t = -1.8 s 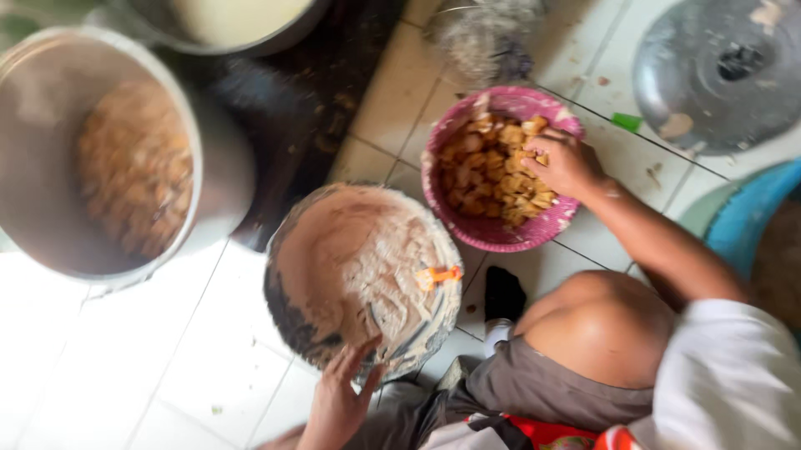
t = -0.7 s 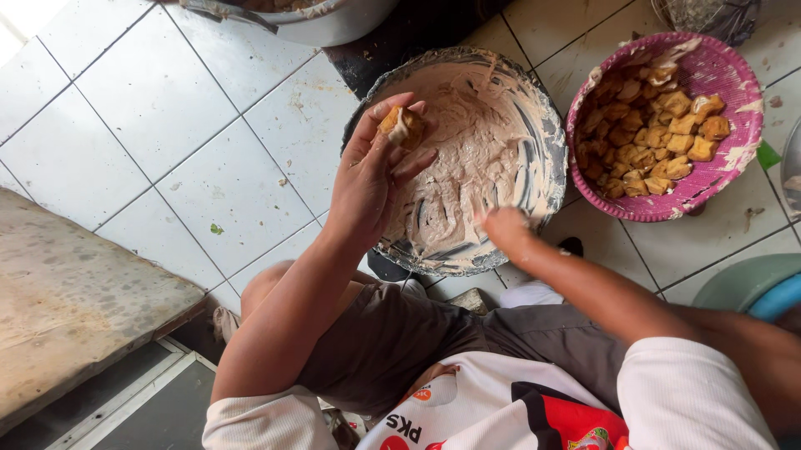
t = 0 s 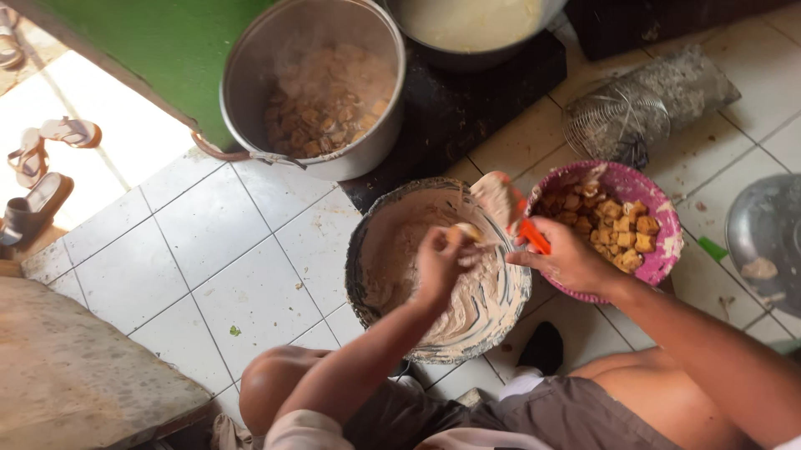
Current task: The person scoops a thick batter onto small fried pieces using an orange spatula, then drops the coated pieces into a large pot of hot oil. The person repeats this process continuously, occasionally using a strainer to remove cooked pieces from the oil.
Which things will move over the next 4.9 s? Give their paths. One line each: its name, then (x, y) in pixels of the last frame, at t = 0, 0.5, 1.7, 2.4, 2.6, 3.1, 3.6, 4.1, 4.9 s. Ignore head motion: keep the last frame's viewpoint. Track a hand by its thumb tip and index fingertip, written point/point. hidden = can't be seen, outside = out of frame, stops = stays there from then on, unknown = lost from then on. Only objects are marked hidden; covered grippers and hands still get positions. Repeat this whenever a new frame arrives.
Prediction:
orange spatula: (513, 215) (570, 206) (563, 223) (602, 174) (603, 176) (640, 156) (684, 159) (716, 184) (662, 237)
black basin of batter: (438, 271) (438, 271) (438, 271) (438, 271) (438, 271) (427, 276) (468, 221) (497, 219) (483, 220)
fried tofu piece: (464, 235) (552, 256) (515, 222) (498, 76) (494, 41) hidden hidden hidden hidden
left hand: (457, 228)/(461, 235) (532, 253)/(532, 263) (515, 232)/(512, 213) (498, 77)/(486, 83) (491, 52)/(477, 59) (345, 332)/(366, 320) (416, 296)/(445, 282) (483, 308)/(507, 303) (542, 261)/(564, 264)
right hand: (510, 257)/(518, 248) (558, 244)/(557, 243) (584, 246)/(596, 226) (619, 206)/(598, 204) (620, 201)/(598, 201) (648, 180)/(618, 186) (677, 180)/(652, 187) (683, 183)/(691, 194) (650, 275)/(657, 274)

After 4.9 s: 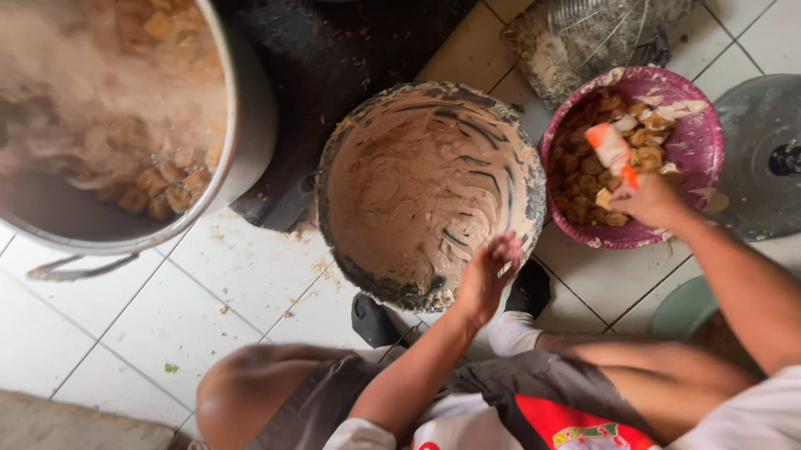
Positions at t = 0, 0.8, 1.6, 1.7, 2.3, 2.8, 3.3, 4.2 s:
orange spatula: (617, 159) (406, 203) (430, 165) (440, 169) (502, 177) (465, 193) (480, 206) (658, 91)
fried tofu piece: (605, 199) (307, 258) (429, 223) (443, 230) (482, 242) (430, 206) (412, 202) hidden
left hand: (489, 240)/(514, 235) (289, 254)/(302, 231) (446, 235)/(410, 193) (454, 246)/(429, 203) (466, 234)/(481, 232) (430, 212)/(425, 170) (428, 216)/(423, 177) (369, 138)/(378, 116)
right hand: (611, 208)/(618, 203) (413, 215)/(410, 214) (429, 225)/(437, 209) (443, 232)/(447, 215) (505, 234)/(503, 215) (513, 224)/(492, 225) (519, 239)/(525, 209) (644, 129)/(639, 141)

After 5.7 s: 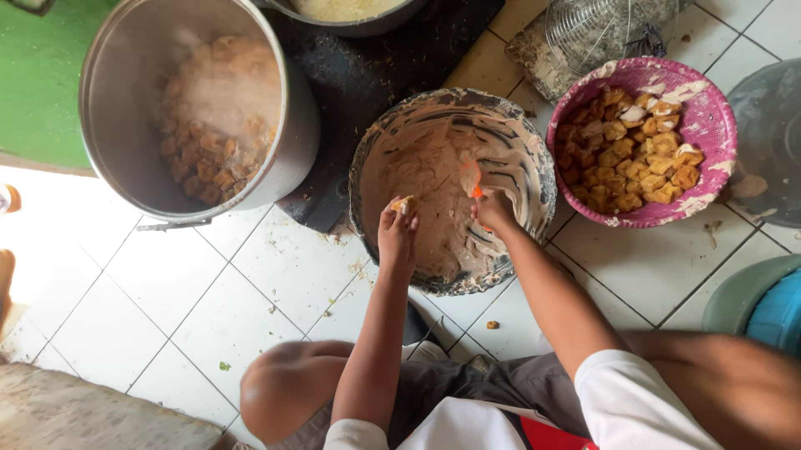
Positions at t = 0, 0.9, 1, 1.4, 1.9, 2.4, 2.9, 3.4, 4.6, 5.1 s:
orange spatula: (473, 184) (450, 151) (477, 151) (514, 165) (494, 194) (524, 179) (507, 187) (519, 184) (693, 162) (532, 185)
fried tofu piece: (404, 206) (447, 197) (472, 201) (508, 219) (454, 206) (453, 193) (458, 202) (403, 183) hidden hidden
left hand: (401, 207)/(400, 199) (459, 204)/(442, 191) (480, 212)/(464, 192) (491, 223)/(506, 208) (446, 207)/(450, 197) (444, 210)/(450, 182) (466, 224)/(456, 192) (408, 186)/(411, 179) (532, 261)/(535, 242) (544, 222)/(560, 216)
right hand: (475, 194)/(469, 193) (455, 214)/(465, 193) (479, 205)/(483, 190) (525, 214)/(515, 212) (529, 213)/(505, 228) (557, 202)/(552, 188) (536, 213)/(542, 191) (546, 205)/(547, 195) (708, 196)/(722, 187) (552, 231)/(552, 218)

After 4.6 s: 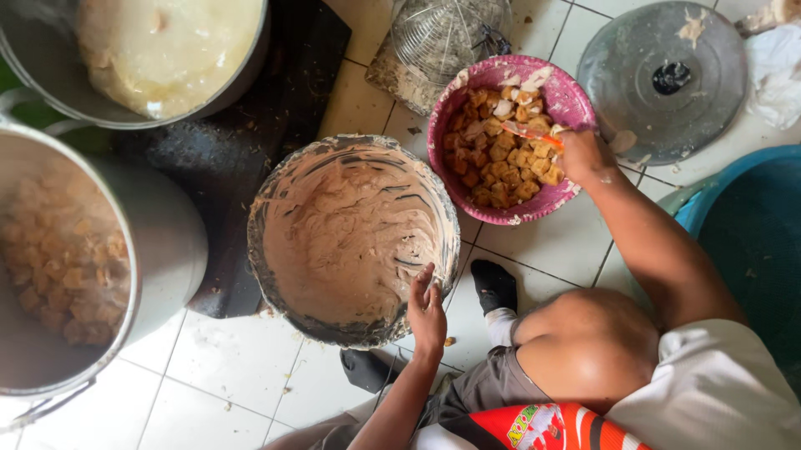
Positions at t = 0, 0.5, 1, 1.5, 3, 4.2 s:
orange spatula: (534, 134) (399, 221) (397, 287) (405, 312) (344, 260) (335, 295)
fried tofu piece: hidden (440, 264) (376, 353) (352, 340) (309, 287) (252, 308)
left hand: (433, 285)/(430, 265) (423, 250)/(437, 236) (370, 353)/(365, 343) (350, 345)/(350, 339) (325, 302)/(309, 284) (266, 320)/(251, 306)
right hand: (559, 158)/(566, 146) (432, 256)/(430, 241) (418, 279)/(411, 277) (422, 309)/(423, 306) (385, 267)/(382, 245) (371, 288)/(376, 300)

